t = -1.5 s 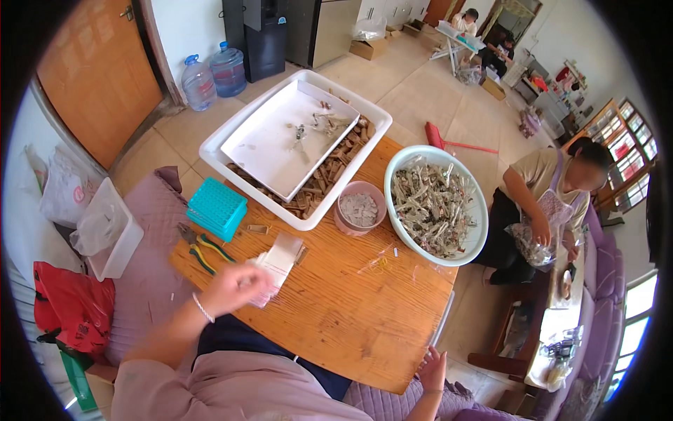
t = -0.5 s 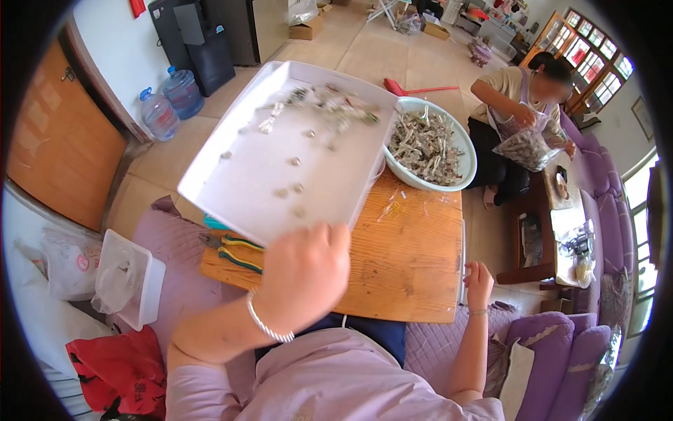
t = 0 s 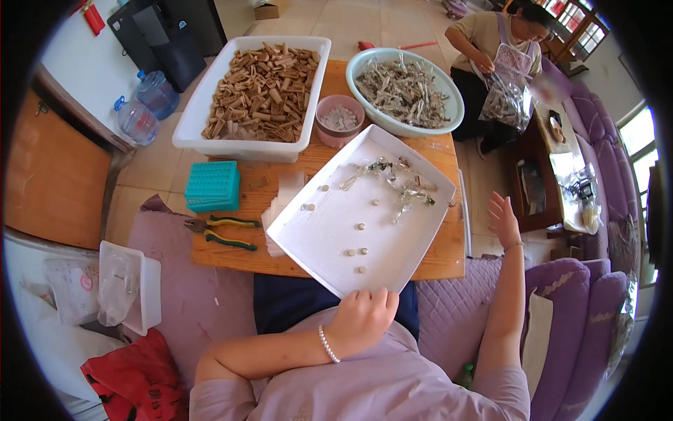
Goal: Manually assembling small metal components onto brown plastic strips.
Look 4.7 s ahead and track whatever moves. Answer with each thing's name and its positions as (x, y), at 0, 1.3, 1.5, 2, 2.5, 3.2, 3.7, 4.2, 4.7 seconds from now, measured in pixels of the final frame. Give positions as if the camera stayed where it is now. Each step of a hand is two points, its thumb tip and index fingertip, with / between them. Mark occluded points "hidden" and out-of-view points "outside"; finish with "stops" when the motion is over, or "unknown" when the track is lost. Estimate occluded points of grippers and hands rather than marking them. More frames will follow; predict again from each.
shallow white tray: (363, 210) (382, 218) stops
small silver bead: hidden hidden (334, 240) (331, 260) hidden hidden (218, 340) hidden hidden
left hand: (384, 306)/(384, 308) (347, 232)/(347, 231) (333, 247)/(332, 235) (332, 270)/(328, 254) (324, 258)/(337, 250) (254, 284)/(259, 303) (206, 331)/(212, 331) (209, 234)/(216, 226) (217, 189)/(221, 190)
right hand: (494, 214)/(495, 209) (352, 210)/(355, 205) (351, 214)/(353, 209) (348, 264)/(347, 245) (337, 259)/(337, 250) (287, 250)/(283, 251) (302, 232)/(301, 230) (391, 232)/(388, 229) (419, 229)/(416, 227)

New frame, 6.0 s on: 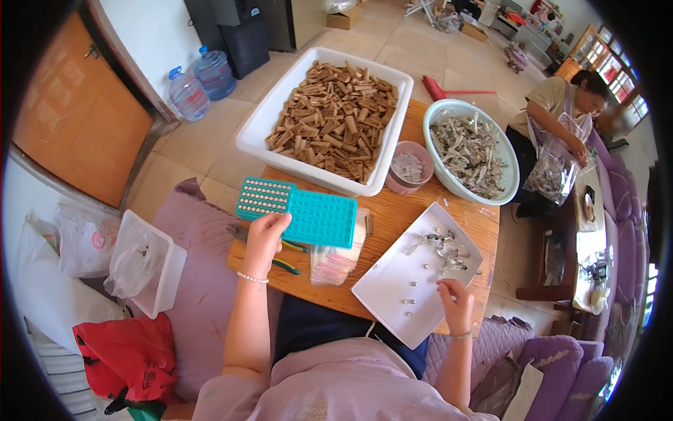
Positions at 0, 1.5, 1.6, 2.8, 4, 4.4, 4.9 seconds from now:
teal perforated rack: (319, 219) (363, 258) (364, 259) (366, 274) (330, 242) (326, 212) (324, 212)
small silver bead: hidden hidden hidden hidden (314, 236) (313, 207) (310, 207)
small silver bead: hidden hidden hidden hidden (321, 238) (319, 207) (316, 208)
left hand: (291, 216)/(292, 227) (352, 255)/(364, 240) (351, 256)/(364, 240) (345, 267)/(381, 241) (291, 255)/(289, 247) (321, 265)/(319, 254) (347, 269)/(344, 249)
right hand: (442, 286)/(440, 284) (392, 254)/(383, 248) (393, 255)/(383, 248) (392, 266)/(385, 256) (356, 237)/(357, 229) (351, 210)/(356, 200) (346, 206)/(353, 200)

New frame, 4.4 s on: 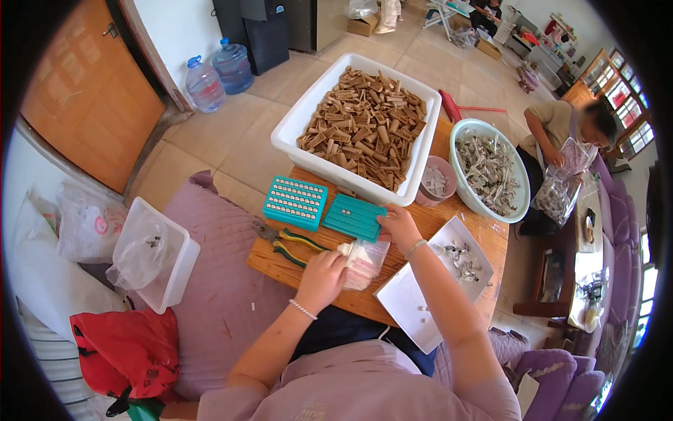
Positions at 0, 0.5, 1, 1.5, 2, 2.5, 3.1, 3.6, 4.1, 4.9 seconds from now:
stack of small zip bags: (363, 263) (370, 267) (359, 276) (363, 280) (376, 281) (358, 277) (361, 272) (358, 277) (348, 280) (351, 279)
left hand: (346, 270)/(346, 258) (370, 275)/(368, 255) (352, 301)/(339, 276) (355, 285)/(348, 272) (347, 278)/(357, 268) (341, 280)/(341, 266) (344, 281)/(342, 262) (342, 282)/(341, 272) (346, 283)/(341, 271) (345, 284)/(335, 272)
right hand: (377, 217)/(381, 208) (371, 213)/(377, 208) (376, 247)/(386, 229) (352, 273)/(366, 251) (357, 276)/(358, 254) (360, 277)/(361, 261) (369, 277)/(373, 251) (370, 276)/(370, 253) (357, 290)/(355, 261) (352, 295)/(344, 269)

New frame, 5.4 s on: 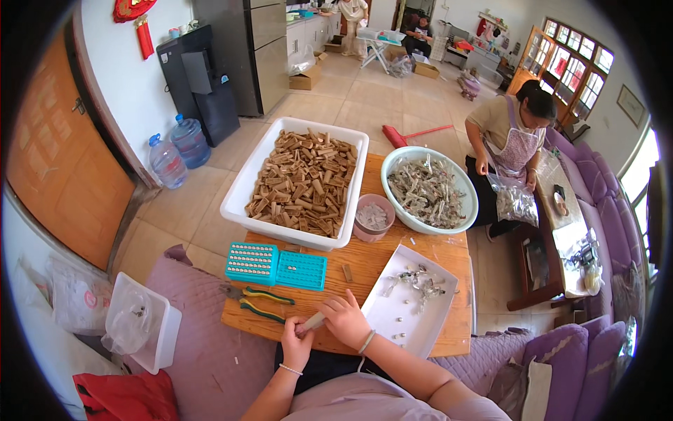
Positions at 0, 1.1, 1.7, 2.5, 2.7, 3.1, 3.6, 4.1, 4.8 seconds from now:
shallow white tray: (408, 301) (397, 307) (389, 316) (407, 315) stops
stack of small zip bags: (311, 323) (320, 332) (323, 350) (310, 356) (310, 350) (314, 347) (320, 347) (373, 318) (354, 325)
left hand: (311, 330)/(303, 323) (325, 331)/(329, 329) (329, 349)/(332, 344) (314, 351)/(320, 350) (313, 346)/(319, 344) (317, 343)/(322, 339) (323, 343)/(329, 339) (374, 317)/(376, 302) (355, 324)/(368, 330)
right hand: (329, 316)/(319, 299) (428, 329)/(436, 317) (420, 328)/(426, 312) (386, 254)/(385, 251) (386, 255)/(386, 253) (397, 247)/(397, 243) (398, 250)/(400, 247) (386, 301)/(386, 299) (416, 296)/(412, 300)

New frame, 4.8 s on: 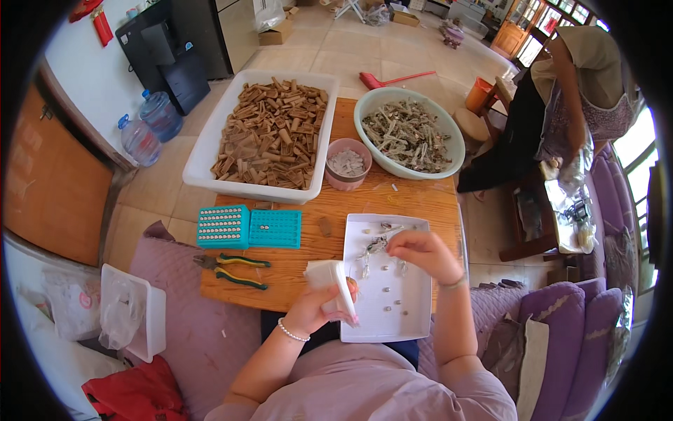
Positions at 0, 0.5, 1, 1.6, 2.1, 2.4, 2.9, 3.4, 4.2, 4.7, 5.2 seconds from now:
stack of small zip bags: (332, 286) (337, 291) (350, 302) (349, 298) (364, 295) (355, 315) (356, 301) (358, 298) (354, 290) (347, 272) (332, 273)
yellow rubber band: hidden hidden hidden hidden hidden hidden hidden hidden (356, 289) (350, 274) (363, 287)
left hand: (333, 285)/(349, 291) (336, 291)/(351, 292) (350, 306)/(369, 304) (350, 295)/(364, 293) (365, 305)/(366, 300) (354, 325)/(354, 318) (363, 313)/(355, 304) (351, 306)/(345, 300) (345, 299)/(341, 294) (335, 283)/(340, 278) (317, 286)/(332, 271)
right hand: (402, 250)/(397, 253) (483, 215)/(481, 212) (376, 295)/(363, 288) (414, 327)/(367, 297) (353, 320)/(356, 270) (348, 324)/(343, 294) (355, 302)/(352, 287) (362, 305)/(358, 281) (364, 289)/(361, 280) (371, 291)/(369, 269) (421, 280)/(412, 295)

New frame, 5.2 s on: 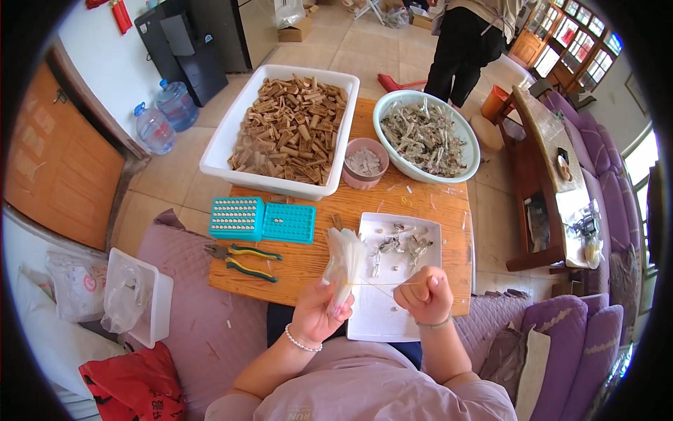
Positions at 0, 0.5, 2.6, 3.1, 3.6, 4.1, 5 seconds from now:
stack of small zip bags: (344, 268) (365, 279) (358, 133) stops
small pink bowl: (365, 163) (365, 163) (356, 157) (360, 178) (376, 202) (463, 254) (448, 282)
yellow rubber band: (373, 284) (365, 289) hidden hidden hidden (336, 151) (336, 151)
left hand: (327, 281)/(343, 268) (341, 289)/(361, 273) (351, 294)/(354, 292) (279, 335)/(284, 313) unknown
right hand: (431, 280)/(420, 295) (389, 291)/(381, 302) (368, 185)/(370, 179) (387, 186)/(386, 182) (412, 212)/(412, 206) (476, 260)/(477, 254) (455, 306)/(459, 303)

